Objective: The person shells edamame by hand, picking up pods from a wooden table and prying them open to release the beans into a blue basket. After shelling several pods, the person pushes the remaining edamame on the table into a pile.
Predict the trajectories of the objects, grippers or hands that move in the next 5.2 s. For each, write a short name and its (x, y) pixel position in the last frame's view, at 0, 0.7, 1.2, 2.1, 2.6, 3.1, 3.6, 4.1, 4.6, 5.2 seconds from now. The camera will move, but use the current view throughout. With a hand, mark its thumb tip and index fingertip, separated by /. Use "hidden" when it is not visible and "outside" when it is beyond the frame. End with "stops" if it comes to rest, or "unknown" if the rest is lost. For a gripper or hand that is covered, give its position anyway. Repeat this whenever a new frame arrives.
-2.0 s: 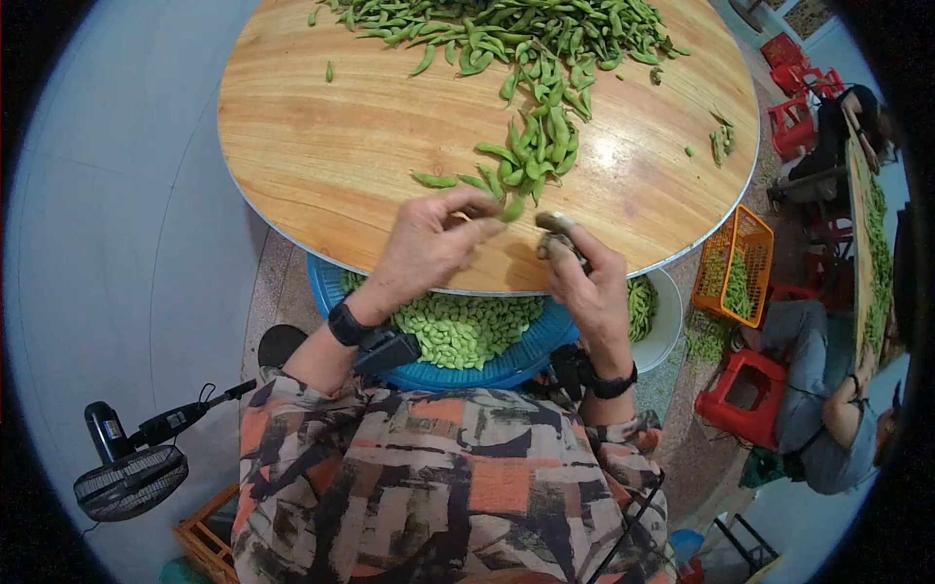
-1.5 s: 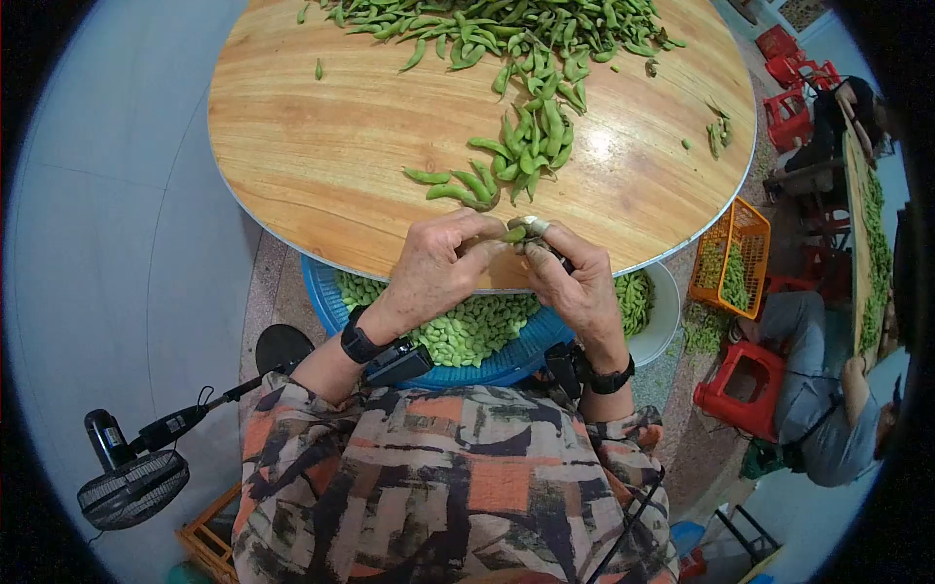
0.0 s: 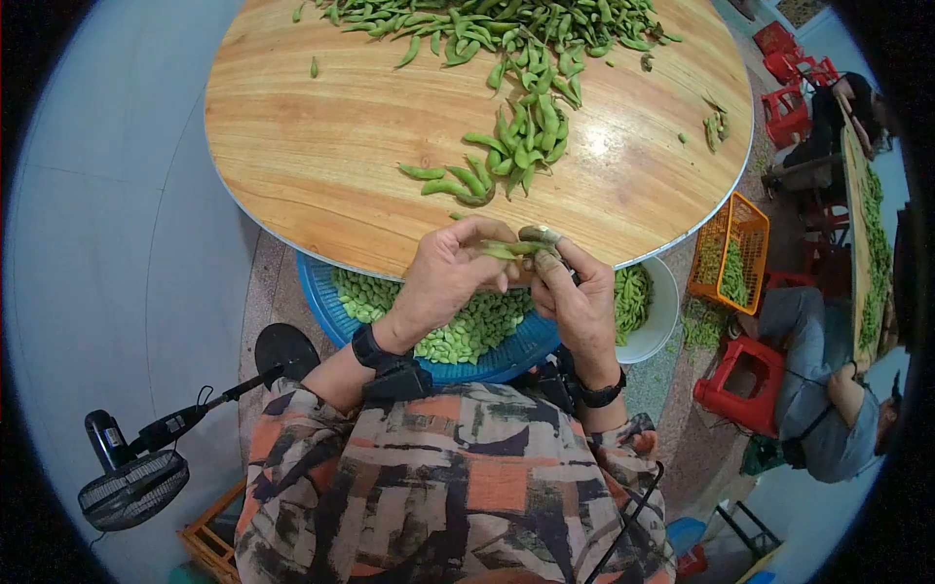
green edamame pod: (510, 250) (517, 271) (511, 259) (504, 270) (683, 288) hidden hidden hidden hidden hidden
short green edamame pod: (457, 216) (457, 216) (457, 216) (457, 216) (465, 225) (527, 244) (530, 251) (508, 282) (509, 268) hidden
left hand: (508, 257)/(515, 236) (502, 279)/(511, 277) (514, 270)/(507, 263) (484, 290)/(519, 267) (454, 238)/(462, 221) (521, 250)/(519, 246) (516, 251)/(511, 247) (494, 300)/(485, 304) (486, 300)/(495, 284) (432, 196)/(441, 175)
right hand: (538, 257)/(524, 237) (533, 277)/(513, 265) (526, 281)/(522, 262) (526, 276)/(526, 254) (700, 295)/(703, 277) (582, 267)/(576, 240) (540, 269)/(526, 246) (532, 298)/(525, 269) (512, 295)/(513, 266) (674, 262)/(678, 243)

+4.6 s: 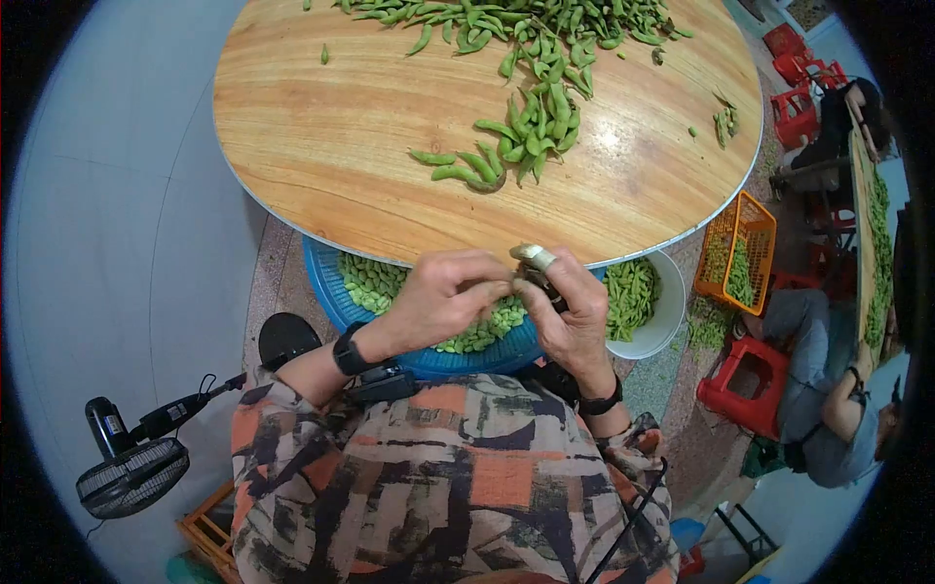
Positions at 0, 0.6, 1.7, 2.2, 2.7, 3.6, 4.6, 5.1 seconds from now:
green edamame pod: (454, 174) (454, 174) (486, 205) (536, 220) (527, 230) (511, 236) hidden hidden
brownish edamame pod: (488, 187) (488, 187) (488, 187) (488, 187) (488, 187) (488, 187) (544, 208) (551, 223)
left hand: (495, 287)/(505, 271) (443, 182)/(452, 161) (473, 215)/(472, 195) (525, 222)/(520, 226) (524, 245)/(517, 245) (499, 246)/(523, 234) (521, 225)/(521, 223) (525, 236)/(524, 221)
right hand: (522, 282)/(524, 252) (684, 255)/(688, 236) (540, 236)/(531, 217) (552, 230)/(536, 217) (543, 242)/(530, 233) (535, 243)/(529, 222) (561, 231)/(545, 217) (553, 237)/(535, 238)

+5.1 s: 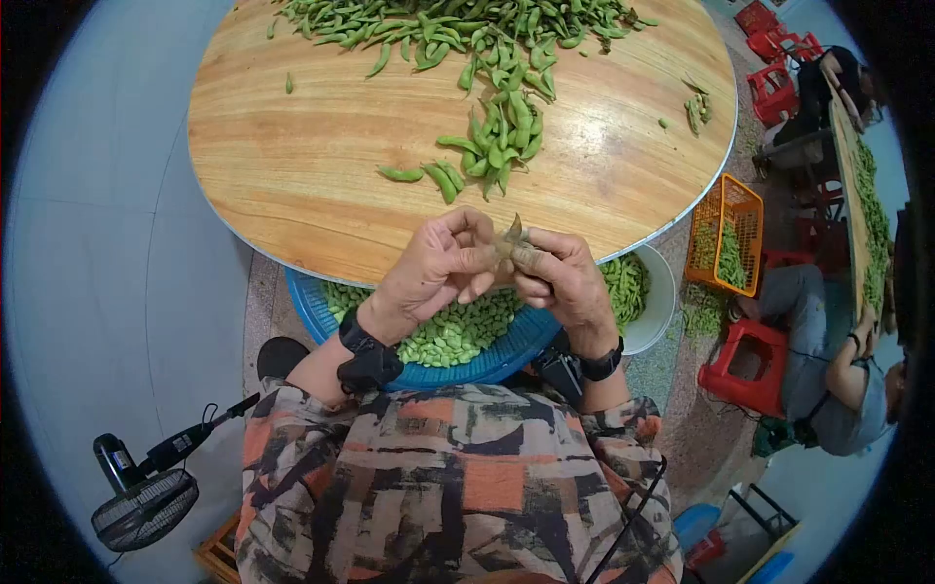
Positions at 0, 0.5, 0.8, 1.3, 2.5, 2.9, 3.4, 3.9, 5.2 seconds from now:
brownish edamame pod: (510, 238) (671, 144) (679, 144) stops
green edamame pod: (440, 181) (449, 190) (447, 189) (494, 212) (496, 234) (494, 230) (497, 247) (592, 261) hidden
green edamame pod: (400, 174) (400, 174) (400, 174) (400, 174) (400, 174) (400, 174) (400, 174) (400, 174) (487, 248)
left hand: (490, 252)/(489, 236) (437, 191)/(444, 177) (430, 193)/(441, 179) (475, 220)/(484, 220) (484, 227)/(494, 248) (484, 233)/(502, 217) (477, 249)/(501, 234) (455, 289)/(480, 278) (480, 261)/(491, 246)
right hand: (520, 248)/(502, 251) (667, 166)/(662, 152) (623, 190)/(618, 169) (509, 229)/(499, 208) (518, 238)/(510, 221) (511, 243)/(508, 216) (519, 244)/(513, 222) (608, 260)/(603, 242) (505, 243)/(492, 229)

